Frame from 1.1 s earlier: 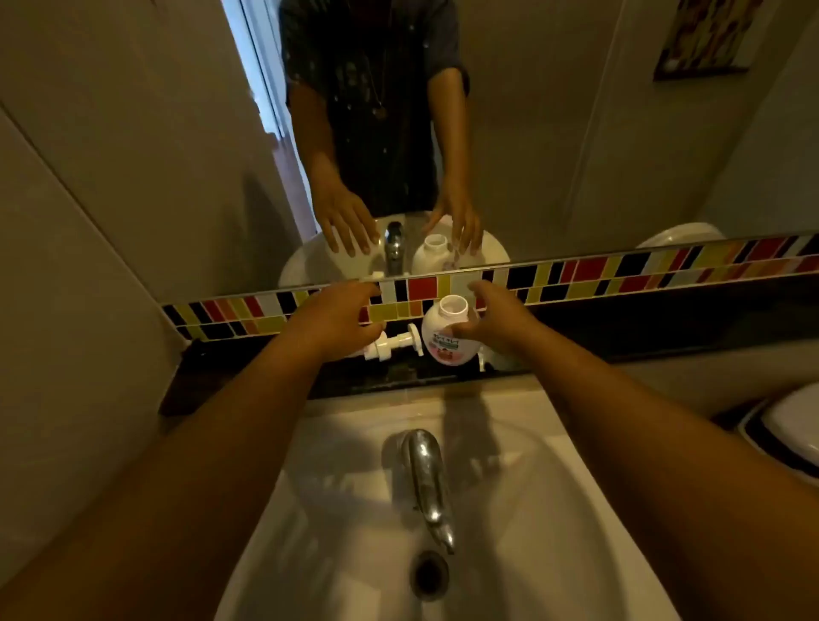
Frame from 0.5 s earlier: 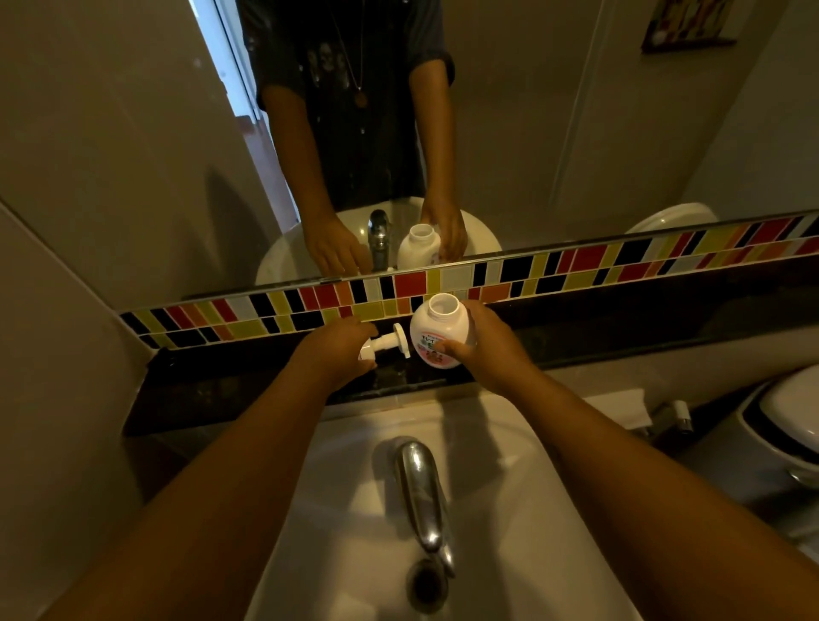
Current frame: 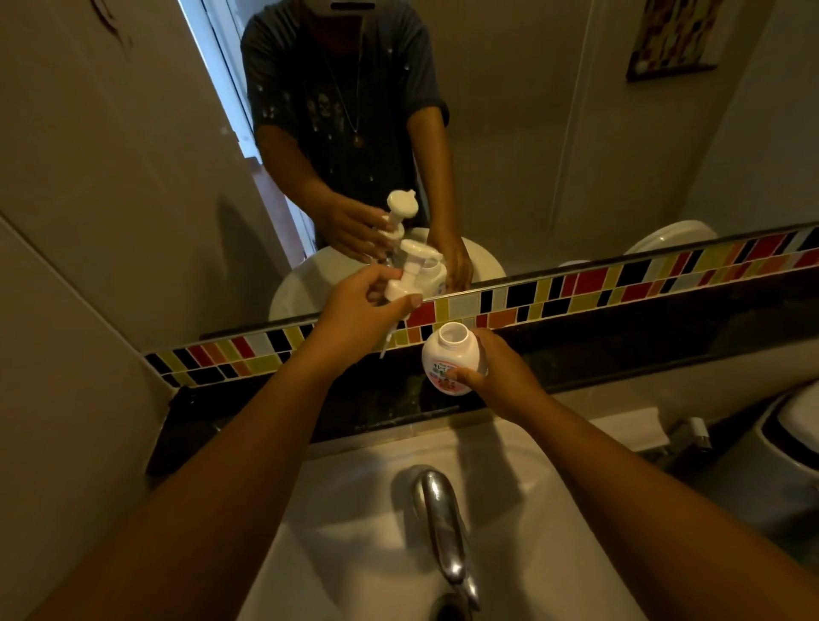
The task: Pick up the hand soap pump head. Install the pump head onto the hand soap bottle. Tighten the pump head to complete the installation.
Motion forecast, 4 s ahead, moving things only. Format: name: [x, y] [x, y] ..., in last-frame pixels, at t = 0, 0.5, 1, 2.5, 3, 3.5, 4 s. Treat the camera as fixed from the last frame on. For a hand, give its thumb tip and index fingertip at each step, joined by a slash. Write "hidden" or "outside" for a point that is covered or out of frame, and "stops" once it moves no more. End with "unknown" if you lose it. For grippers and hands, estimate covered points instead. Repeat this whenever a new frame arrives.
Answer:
white soap pump head: [412, 271] [435, 269] [452, 297] [418, 327] stops
white hand soap bottle with pink label: [452, 362] [451, 363] [451, 364] [424, 373] stops
left hand: [417, 293]/[408, 273] [446, 288]/[429, 271] [458, 321]/[445, 296] [424, 383]/[413, 346] stops
right hand: [445, 372]/[459, 336] [444, 371]/[460, 334] [446, 372]/[460, 334] [417, 354]/[418, 321] [421, 353]/[415, 320] [419, 351]/[420, 319] [408, 358]/[415, 319]

